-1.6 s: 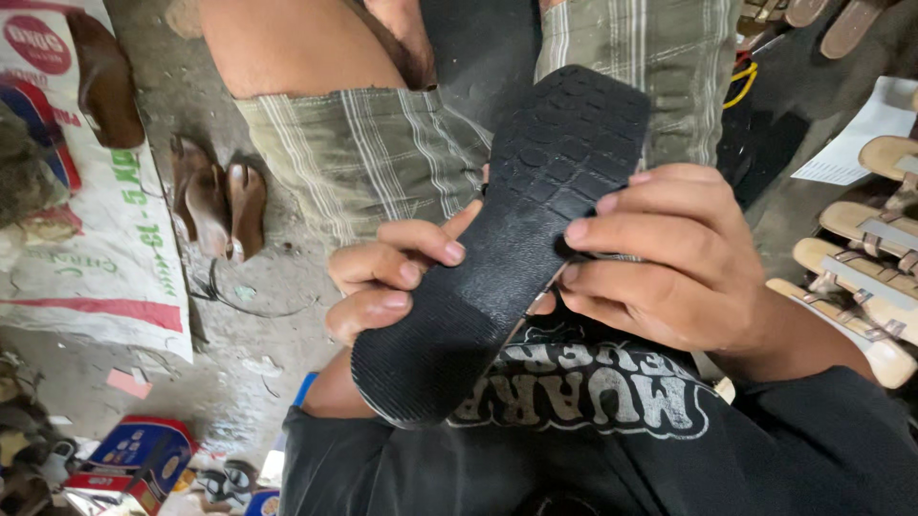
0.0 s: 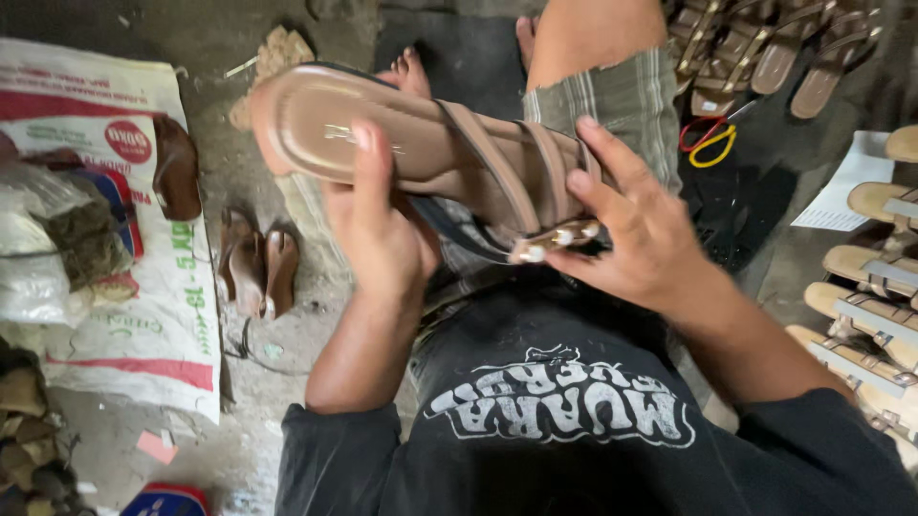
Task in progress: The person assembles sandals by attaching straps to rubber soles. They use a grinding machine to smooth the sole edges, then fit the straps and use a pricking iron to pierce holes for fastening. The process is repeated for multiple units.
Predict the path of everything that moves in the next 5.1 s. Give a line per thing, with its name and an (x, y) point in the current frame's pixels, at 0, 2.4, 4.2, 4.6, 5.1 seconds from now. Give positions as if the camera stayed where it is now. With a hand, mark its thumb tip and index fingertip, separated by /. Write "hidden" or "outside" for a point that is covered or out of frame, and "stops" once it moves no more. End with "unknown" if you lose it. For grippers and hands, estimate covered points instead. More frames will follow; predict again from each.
tan strappy sandal with black sole: (430, 158) outside outside stops
left hand: (356, 136)/(357, 88) (414, 17)/outside outside outside outside
right hand: (536, 264)/(579, 175) outside outside outside outside

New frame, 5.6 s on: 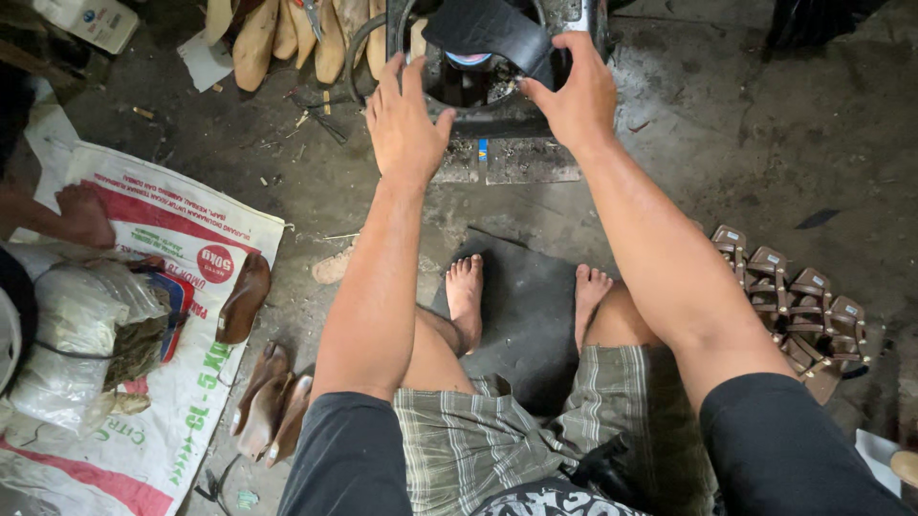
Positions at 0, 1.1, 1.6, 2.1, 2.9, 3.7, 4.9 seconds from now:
black rubber sole: (488, 32) (452, 72) (722, 148) (626, 397) (673, 418) stops
left hand: (449, 116)/(421, 61) (452, 120)/(420, 105) (632, 275)/(652, 223) (595, 403)/(600, 379) outside (716, 267)/(729, 224) (667, 280)/(647, 246)
right hand: (522, 83)/(559, 39) (606, 104)/(638, 54) unknown

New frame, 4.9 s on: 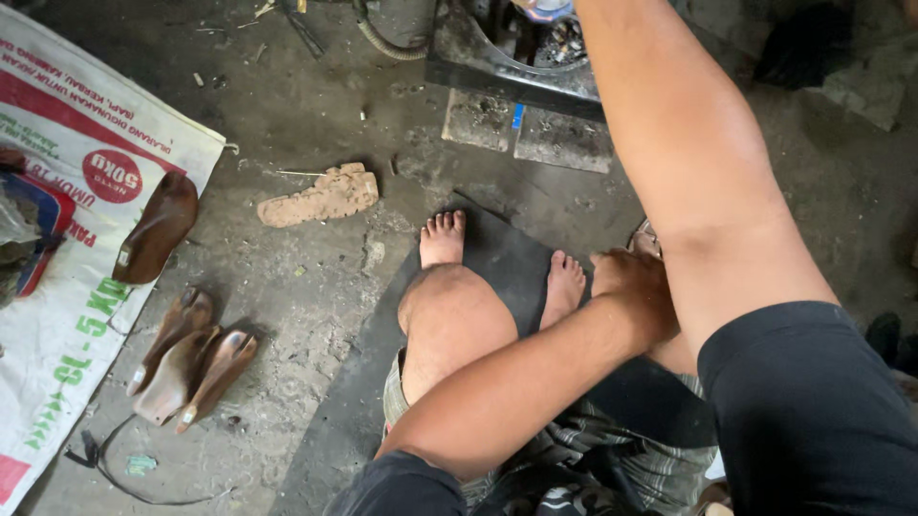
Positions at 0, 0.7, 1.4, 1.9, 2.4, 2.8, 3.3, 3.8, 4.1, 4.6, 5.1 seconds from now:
black rubber sole: (653, 401) (653, 401) (686, 437) outside outside outside outside outside outside outside outside
tan studded sandal upper: hidden (642, 64) (703, 409) outside outside outside outside outside outside outside outside
left hand: (676, 296)/(657, 258) (673, 303)/(651, 241) (718, 352)/(727, 283) outside/(662, 495) outside outside outside outside outside outside/(576, 492) outside

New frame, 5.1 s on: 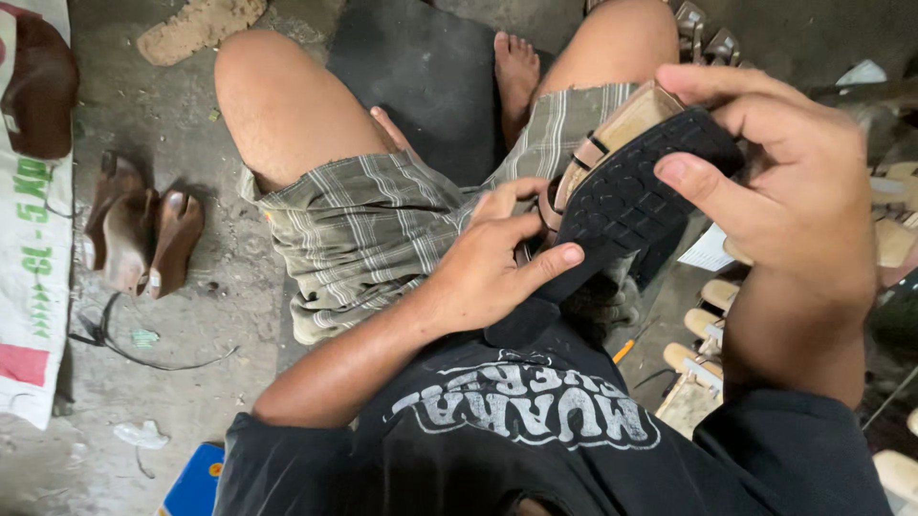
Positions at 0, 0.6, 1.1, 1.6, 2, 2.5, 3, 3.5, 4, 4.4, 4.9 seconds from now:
black rubber sole: (617, 215) (636, 230) (625, 305) (614, 274) (563, 255) (572, 271) (528, 247) (474, 231) (486, 166) (560, 166) (577, 180)
tan studded sandal upper: (595, 158) (608, 195) (612, 257) (601, 240) (566, 211) (570, 236) (536, 197) (489, 187) (484, 196) (490, 183) (529, 192)
left hand: (574, 259)/(555, 234) (572, 257)/(540, 188) (599, 302)/(612, 269) (563, 280)/(566, 251) (517, 235)/(523, 211) (528, 265)/(529, 240) (500, 211)/(498, 195) (392, 178)/(395, 170) (369, 148)/(343, 127) (547, 186)/(545, 157) (567, 200)/(550, 190)
right hand: (666, 163)/(695, 140) (690, 181)/(693, 170) (640, 303)/(661, 280) (623, 279)/(654, 246) (622, 229)/(632, 213) (623, 261)/(629, 237) (586, 238)/(591, 209) (531, 223)/(533, 210) (554, 187)/(573, 147) (559, 190)/(576, 147) (589, 203)/(598, 167)

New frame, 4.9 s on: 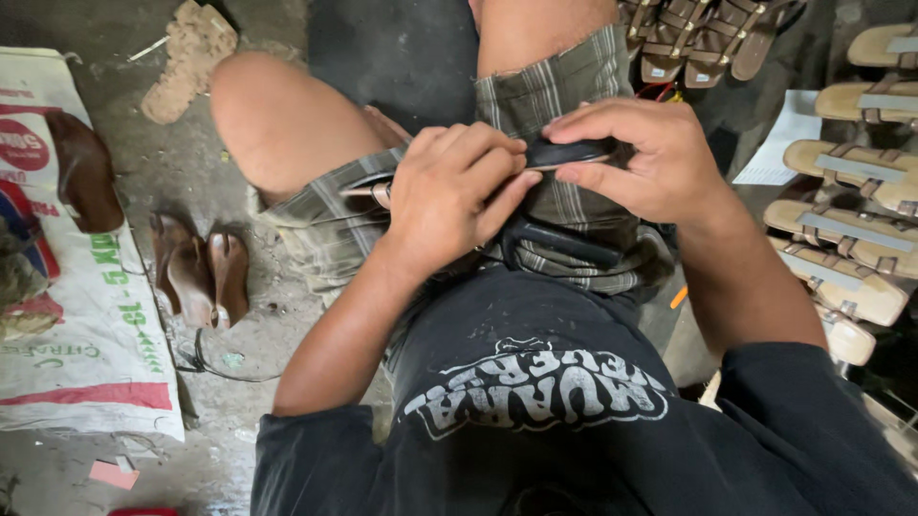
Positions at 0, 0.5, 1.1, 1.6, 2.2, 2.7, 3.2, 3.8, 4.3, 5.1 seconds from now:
black rubber sole: (542, 153) (539, 140) (599, 99) (597, 209) (462, 190) (504, 171) (512, 180) (547, 184) (553, 193) (465, 126)
tan studded sandal upper: (495, 179) (509, 165) (558, 116) (583, 269) (470, 212) (504, 230) (517, 233) (560, 246) (569, 258) (481, 158)
left hand: (534, 179)/(514, 174) (522, 172)/(509, 159) (565, 140)/(583, 83) (582, 288)/(554, 234) (474, 222)/(435, 172) (484, 232)/(455, 209) (472, 253)/(465, 202) (519, 281)/(509, 220) (534, 317)/(517, 215) (417, 199)/(418, 130)
right hand: (563, 172)/(563, 133) (594, 159)/(579, 119) (683, 97)/(674, 59) (611, 279)/(623, 213) (513, 187)/(512, 149) (502, 215)/(514, 197) (512, 225)/(541, 193) (539, 253)/(553, 268) (571, 236)/(616, 177) (550, 118)/(526, 86)

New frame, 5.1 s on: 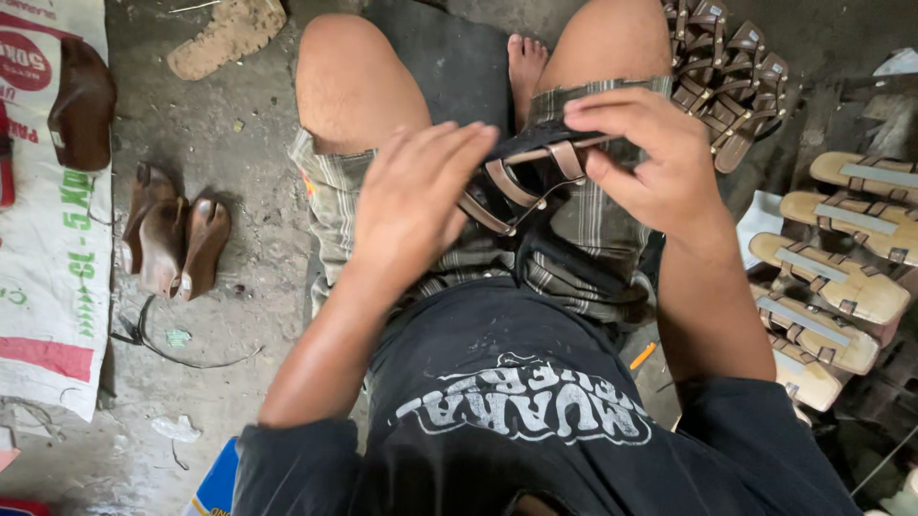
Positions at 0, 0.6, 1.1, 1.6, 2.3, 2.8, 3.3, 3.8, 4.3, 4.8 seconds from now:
black rubber sole: (516, 143) hidden hidden hidden (492, 233) (493, 241) (507, 265) (504, 260) (501, 260) (498, 247)
tan studded sandal upper: (524, 175) (546, 128) (506, 184) (473, 167) (467, 228) (473, 239) (485, 253) (483, 256) (481, 258) (477, 248)
black-handled hammer: (571, 264) (571, 264) hidden hidden (542, 249) (604, 247) (589, 327) (587, 317) (585, 293) (578, 278)
left hand: (451, 201)/(477, 135) (504, 248)/(479, 118) (461, 148)/(488, 120) (427, 124)/(449, 94) (483, 215)/(445, 101) (494, 303)/(493, 167) (490, 320)/(490, 173) (484, 320)/(496, 192) (492, 304)/(494, 187) (491, 275)/(490, 177)
right hand: (591, 155)/(580, 121) (589, 223)/(585, 133) (551, 209)/(553, 204) (554, 200)/(571, 199) (559, 278)/(531, 231) (606, 245)/(605, 198) (541, 328)/(547, 309) (544, 333)/(545, 315) (529, 322)/(528, 299) (525, 288)/(528, 269)

